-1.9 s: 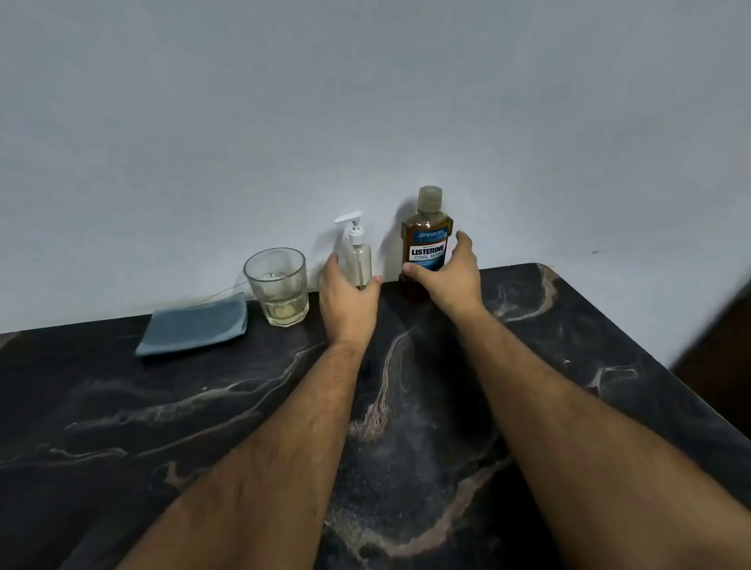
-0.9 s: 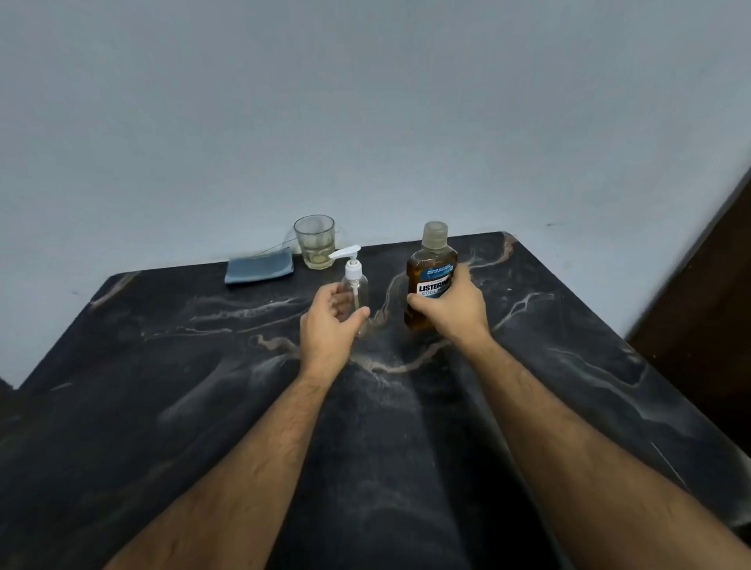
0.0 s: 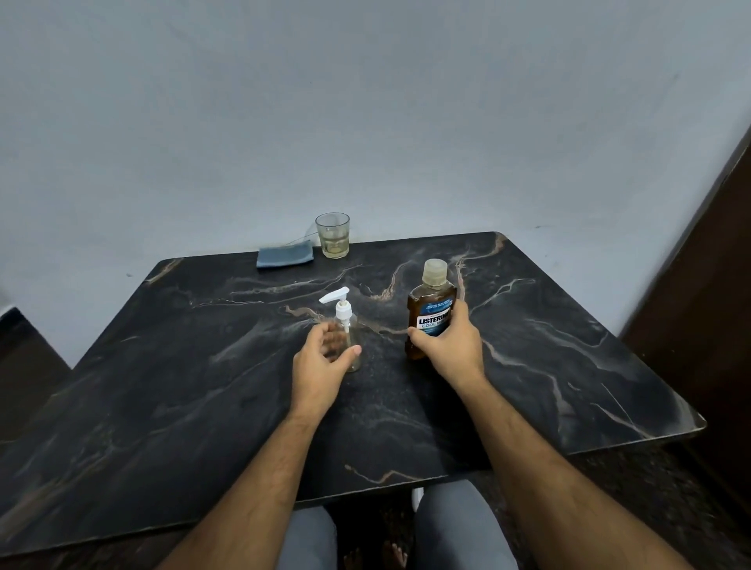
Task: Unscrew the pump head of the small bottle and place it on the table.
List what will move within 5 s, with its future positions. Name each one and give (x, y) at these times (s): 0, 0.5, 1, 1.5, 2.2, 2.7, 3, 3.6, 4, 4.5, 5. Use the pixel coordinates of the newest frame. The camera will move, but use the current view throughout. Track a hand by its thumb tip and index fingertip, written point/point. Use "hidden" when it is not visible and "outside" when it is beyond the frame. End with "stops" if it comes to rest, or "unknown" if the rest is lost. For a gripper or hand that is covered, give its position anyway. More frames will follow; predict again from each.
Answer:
white pump head with tube: (343, 308) (343, 308) (343, 308) (342, 307) (340, 304) (341, 307) (340, 304) (341, 307) (340, 306) (340, 291) (293, 253)
left hand: (359, 349)/(340, 326) (358, 353)/(343, 328) (323, 334)/(320, 306) (343, 313)/(350, 293) (365, 306)/(350, 296) (335, 315)/(341, 294) (353, 313)/(347, 283) (341, 320)/(340, 290) (353, 320)/(354, 288) (346, 299)/(343, 280) (295, 252)/(293, 243)
right hand: (409, 331)/(440, 309) (416, 334)/(425, 333) (339, 356)/(361, 318) (335, 348)/(342, 327) stops

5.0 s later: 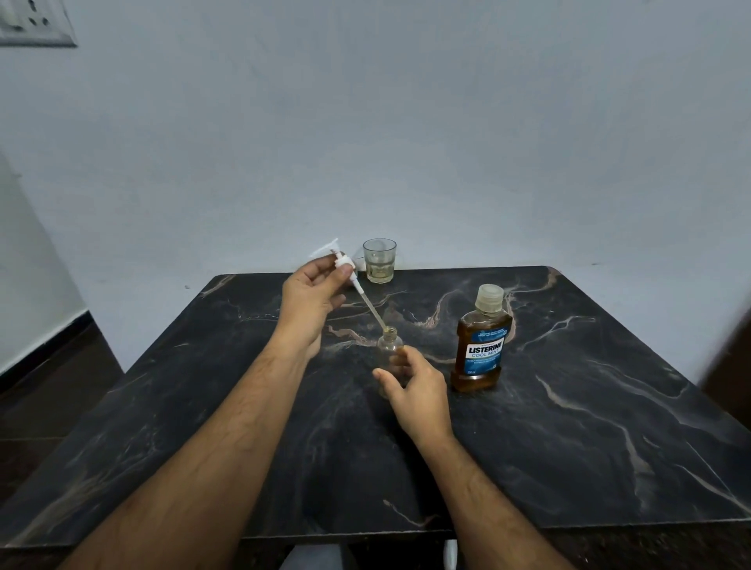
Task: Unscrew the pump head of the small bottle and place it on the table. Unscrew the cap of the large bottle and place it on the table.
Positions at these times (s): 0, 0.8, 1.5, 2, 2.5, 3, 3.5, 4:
white pump head with tube: (347, 268) (326, 379) (321, 387) (324, 382) stops
left hand: (348, 268)/(347, 259) (339, 373)/(327, 382) (334, 361)/(328, 358) (376, 372)/(375, 364) (469, 347)/(454, 320) (490, 310)/(470, 287) (508, 300)/(508, 284) (519, 299)/(496, 284)
right hand: (376, 370)/(387, 353) (376, 369)/(392, 351) (376, 370)/(395, 347) (411, 376)/(426, 358) (488, 352)/(518, 321) (485, 366)/(489, 344) (473, 360)/(484, 340) (472, 356)/(487, 345)

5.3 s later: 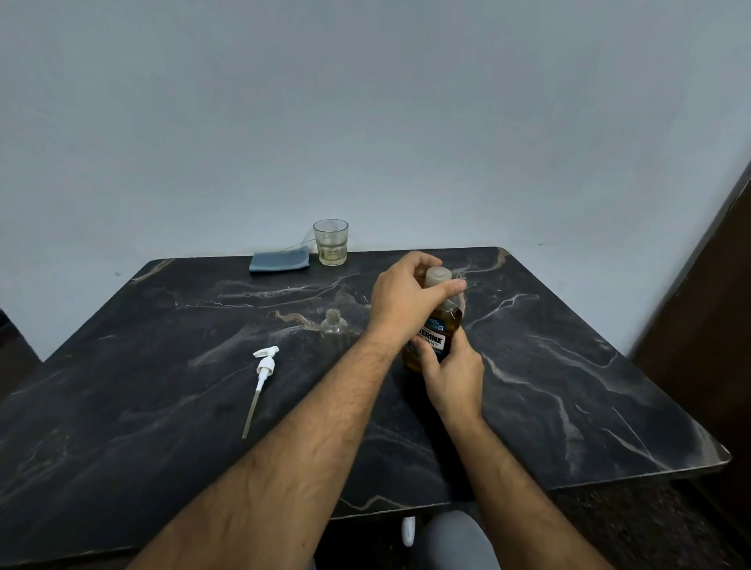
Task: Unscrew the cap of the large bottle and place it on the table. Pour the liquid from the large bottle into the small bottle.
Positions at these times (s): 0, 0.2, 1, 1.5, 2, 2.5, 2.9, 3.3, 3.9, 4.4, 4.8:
Listerine mouthwash bottle: (435, 333) (432, 333) (432, 332) (432, 332) (431, 333) (458, 339) (469, 342) (468, 341) (469, 342) (457, 344) (444, 345)
translucent bottle cap: (438, 279) (439, 280) (439, 278) (438, 275) (443, 262) (410, 282) (413, 328) (421, 332) stops
left hand: (465, 280)/(440, 262) (434, 279)/(441, 259) (446, 282)/(442, 255) (462, 284)/(445, 266) (453, 272)/(442, 244) (416, 277)/(401, 260) (423, 333)/(419, 316) (427, 335)/(424, 315) (419, 361)/(421, 358) (349, 360)/(311, 328) (351, 359)/(326, 324)
right hand: (419, 337)/(433, 326) (417, 336)/(433, 325) (417, 337)/(433, 324) (416, 337)/(432, 324) (417, 339)/(432, 324) (442, 347)/(458, 328) (453, 348)/(469, 331) (453, 348)/(470, 332) (453, 348)/(470, 330) (441, 350)/(455, 331) (423, 348)/(446, 328)

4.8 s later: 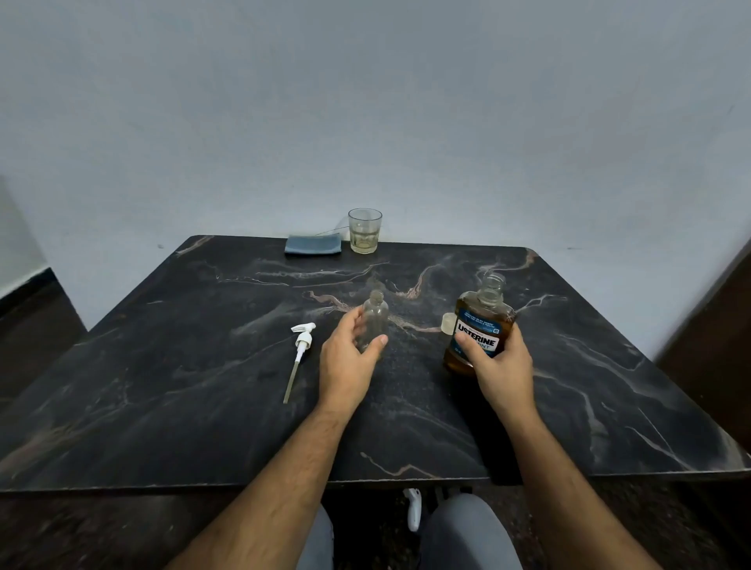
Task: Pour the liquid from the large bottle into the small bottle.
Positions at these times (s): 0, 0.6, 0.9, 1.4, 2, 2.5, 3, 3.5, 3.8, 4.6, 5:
Listerine mouthwash bottle: (479, 333) (452, 328) (451, 330) (453, 328) (459, 328) (461, 324) stops
left hand: (385, 340)/(363, 305) (379, 338)/(366, 301) (378, 336)/(369, 299) (381, 338)/(372, 299) (383, 341)/(376, 299) stops
right hand: (457, 334)/(480, 317) (434, 332)/(450, 311) (436, 340)/(449, 310) (440, 346)/(451, 319) (446, 346)/(458, 322) (454, 340)/(464, 315) (457, 337)/(466, 312) stops

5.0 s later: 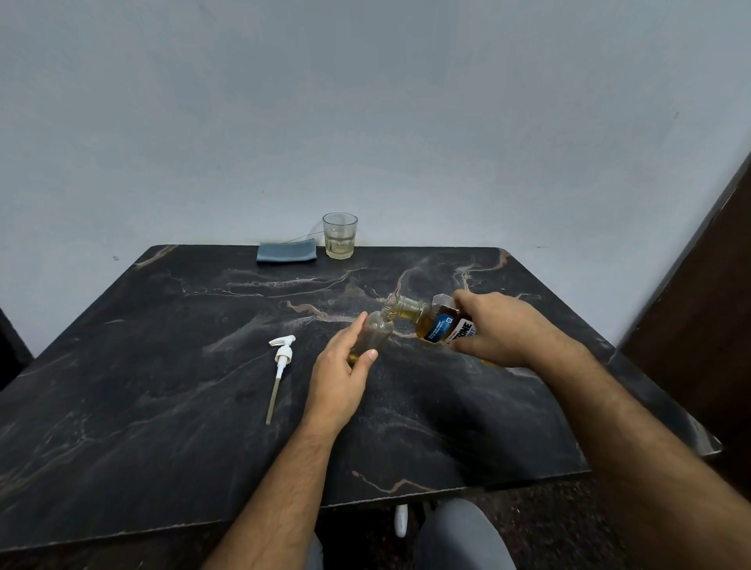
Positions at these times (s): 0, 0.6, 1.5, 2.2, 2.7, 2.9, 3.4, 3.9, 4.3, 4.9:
Listerine mouthwash bottle: (451, 324) (452, 326) (452, 324) (452, 325) (452, 323) (452, 323) (441, 329) (462, 331) (492, 340) (492, 338)
right hand: (446, 338)/(452, 313) (447, 337)/(452, 313) (446, 335)/(453, 310) (448, 335)/(453, 311) (447, 334)/(450, 307) (448, 333)/(449, 307) (436, 342)/(443, 317) (444, 331)/(460, 303) (473, 335)/(498, 312) (473, 336)/(506, 312)

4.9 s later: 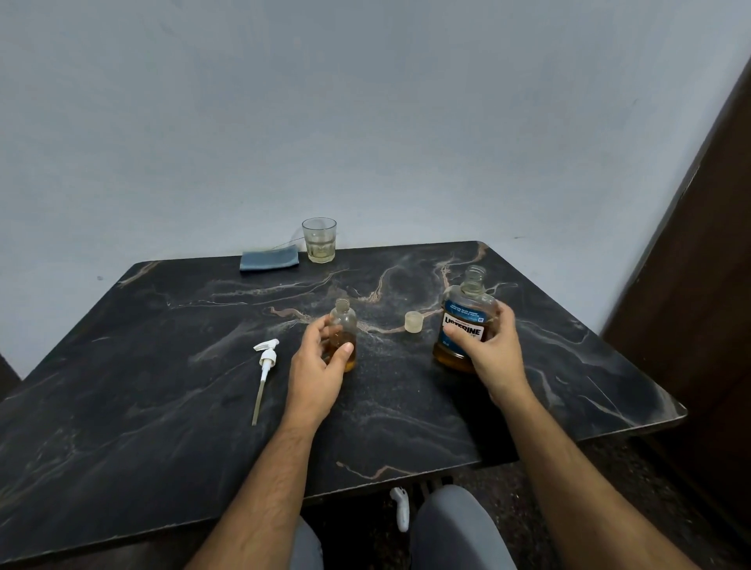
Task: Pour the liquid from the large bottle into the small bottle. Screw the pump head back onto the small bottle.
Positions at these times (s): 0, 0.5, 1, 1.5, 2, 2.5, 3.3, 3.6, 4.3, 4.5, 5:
white pump head with tube: (266, 361) (266, 361) (266, 361) (267, 363) (279, 305) (303, 218) (341, 299) stops
left hand: (347, 347)/(333, 315) (349, 349)/(339, 315) (335, 362)/(311, 319) (279, 335)/(258, 351) (287, 291)/(285, 297) (306, 209)/(304, 209) (351, 305)/(346, 293) (344, 306)/(342, 291) (354, 307)/(343, 290) (340, 310)/(329, 286) (355, 309)/(334, 302)
right hand: (446, 325)/(477, 300) (380, 353)/(384, 346) (350, 360)/(350, 324) (328, 353)/(339, 332) stops

